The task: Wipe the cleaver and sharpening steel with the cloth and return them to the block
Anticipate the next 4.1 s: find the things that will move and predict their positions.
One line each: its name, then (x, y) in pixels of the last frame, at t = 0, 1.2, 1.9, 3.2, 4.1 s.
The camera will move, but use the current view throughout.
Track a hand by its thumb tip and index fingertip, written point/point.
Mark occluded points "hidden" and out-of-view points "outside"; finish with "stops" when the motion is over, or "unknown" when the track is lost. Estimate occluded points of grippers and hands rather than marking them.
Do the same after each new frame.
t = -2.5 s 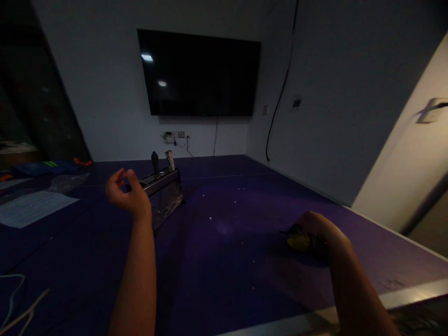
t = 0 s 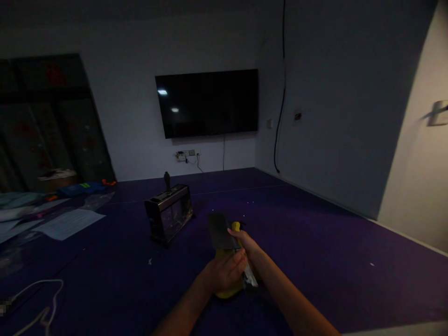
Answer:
steel cleaver: (225, 240) (211, 226) (214, 223) (228, 225) (238, 235)
yellow and black cloth: (227, 258) (232, 237) (229, 247) (236, 250) (252, 249)
left hand: (236, 271)/(249, 264) (228, 245)/(224, 249) (230, 249)/(226, 249) (237, 256)/(232, 256) (247, 267)/(240, 267)
right hand: (228, 228)/(227, 234) (249, 215)/(231, 219) (226, 232)/(224, 230) (233, 228)/(235, 227) (254, 222)/(256, 222)

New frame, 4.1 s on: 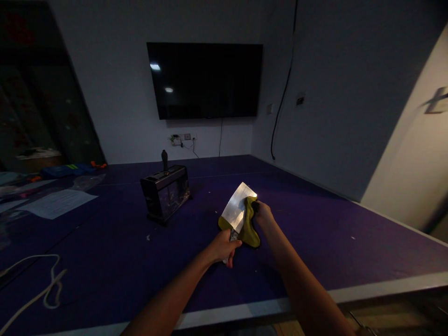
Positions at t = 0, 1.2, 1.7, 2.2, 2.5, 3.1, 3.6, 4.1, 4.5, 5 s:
steel cleaver: (237, 213) (239, 215) (242, 216) (228, 213) (226, 213) (215, 198) (218, 199) (223, 197) (221, 207) (228, 208)
yellow and black cloth: (247, 227) (255, 223) (267, 214) (244, 210) (240, 204) (224, 211) (223, 213) (225, 210) (232, 202) (241, 195)
left hand: (243, 241)/(237, 242) (242, 246)/(238, 246) (242, 247)/(236, 248) (236, 239)/(232, 241) (235, 239)/(232, 242) (223, 228)/(222, 239) (225, 231)/(222, 240) (227, 232)/(226, 233) (229, 234)/(226, 234) (230, 237)/(228, 238)
right hand: (251, 203)/(252, 203) (260, 202)/(261, 202) (274, 197)/(275, 199) (244, 201)/(240, 199) (239, 208)/(232, 203) (222, 224)/(212, 224) (224, 223)/(214, 222) (227, 219)/(218, 218) (232, 211)/(225, 204) (238, 204)/(236, 195)

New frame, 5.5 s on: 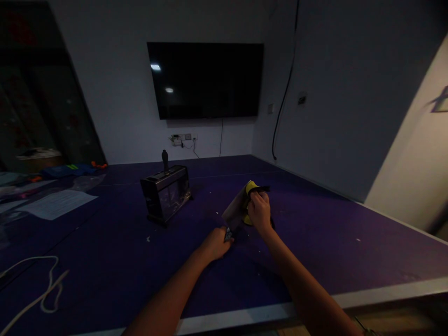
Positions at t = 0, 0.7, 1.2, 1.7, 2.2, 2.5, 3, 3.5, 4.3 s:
steel cleaver: (234, 213) (235, 213) (229, 211) (227, 196) (223, 199) (219, 201) (224, 207) (231, 209) (225, 208)
yellow and black cloth: (251, 196) (251, 198) (242, 201) (224, 210) (221, 215) (221, 215) (236, 203) (251, 199) (245, 201)
left hand: (232, 241)/(230, 238) (232, 242)/(230, 240) (231, 239)/(229, 239) (231, 232)/(228, 239) (230, 232)/(224, 243) (228, 231)/(224, 237) (231, 236)/(226, 236) (231, 239)/(227, 239) (229, 236)/(225, 236)
right hand: (252, 203)/(245, 197) (252, 202)/(245, 201) (244, 207)/(235, 203) (222, 221)/(216, 221) (223, 222)/(217, 226) (224, 222)/(219, 226) (237, 211)/(230, 213) (252, 202)/(246, 201) (245, 206)/(239, 205)

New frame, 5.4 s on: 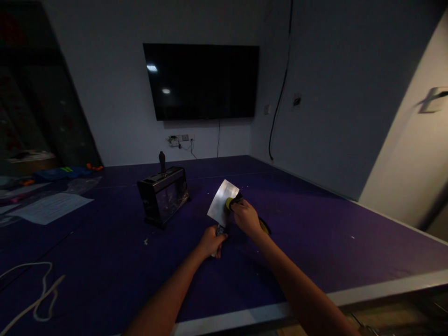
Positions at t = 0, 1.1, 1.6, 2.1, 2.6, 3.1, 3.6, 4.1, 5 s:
steel cleaver: (221, 208) (230, 195) (231, 211) (206, 202) (213, 195) (221, 199) (224, 202) (210, 198) (218, 203)
yellow and black cloth: (234, 203) (227, 206) (252, 193) (219, 215) (227, 222) (238, 231) (238, 231) (237, 205) (233, 204)
left hand: (227, 235)/(223, 236) (229, 236)/(227, 238) (230, 241)/(227, 241) (219, 223)/(216, 227) (211, 217)/(208, 220) (214, 221)/(207, 218) (225, 223)/(222, 229) (214, 216)/(209, 225) (219, 224)/(214, 229)
right hand: (237, 211)/(230, 212) (229, 215)/(222, 216) (251, 202)/(244, 199) (225, 222)/(220, 225) unknown

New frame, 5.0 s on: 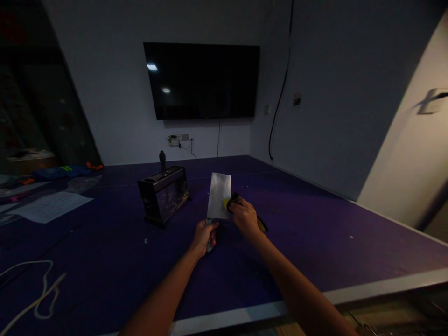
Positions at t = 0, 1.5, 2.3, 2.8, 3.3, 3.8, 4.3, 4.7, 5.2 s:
steel cleaver: (218, 203) (226, 208) (211, 202) (223, 207) (234, 216) (223, 210) (213, 202) (215, 201) (220, 198)
yellow and black cloth: (232, 203) (242, 198) (221, 213) (234, 201) (254, 194) (232, 203) (220, 213) stops
left hand: (219, 223)/(214, 228) (222, 231)/(220, 235) (213, 223)/(212, 227) (223, 230)/(220, 235) (229, 237)/(224, 240) (224, 230)/(220, 235) (216, 223)/(214, 229) (215, 224)/(214, 229) (218, 228)/(217, 231)
right hand: (235, 212)/(226, 211) (243, 206)/(234, 204) (223, 220)/(216, 223) (238, 210)/(229, 208) (255, 201)/(247, 198) (235, 210)/(227, 210) (223, 221)/(217, 223) (223, 222)/(218, 226) (224, 219)/(218, 221)

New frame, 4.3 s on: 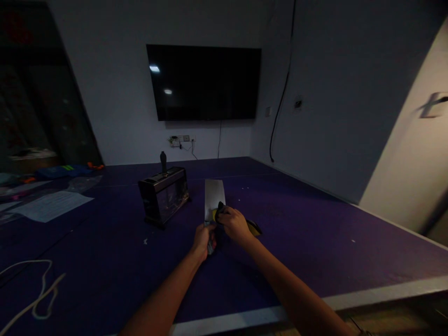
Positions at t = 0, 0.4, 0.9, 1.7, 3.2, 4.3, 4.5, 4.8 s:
steel cleaver: (213, 203) (215, 202) (220, 199) (236, 225) (216, 200) (227, 208) (231, 212) (232, 213)
yellow and black cloth: (220, 215) (219, 215) (220, 213) (253, 195) (216, 218) (244, 198) (254, 196) (254, 195)
left hand: (215, 225)/(213, 230) (215, 225)/(214, 230) (218, 229)/(216, 233) (227, 246)/(226, 248) (214, 228)/(215, 231) (220, 232)/(219, 235) (222, 235)/(221, 238) (222, 237)/(221, 240)
right hand: (223, 222)/(217, 225) (223, 224)/(217, 227) (224, 221)/(218, 223) (253, 203)/(246, 199) (223, 225)/(215, 229) (246, 207)/(238, 204) (253, 204)/(246, 200) (253, 203)/(247, 199)

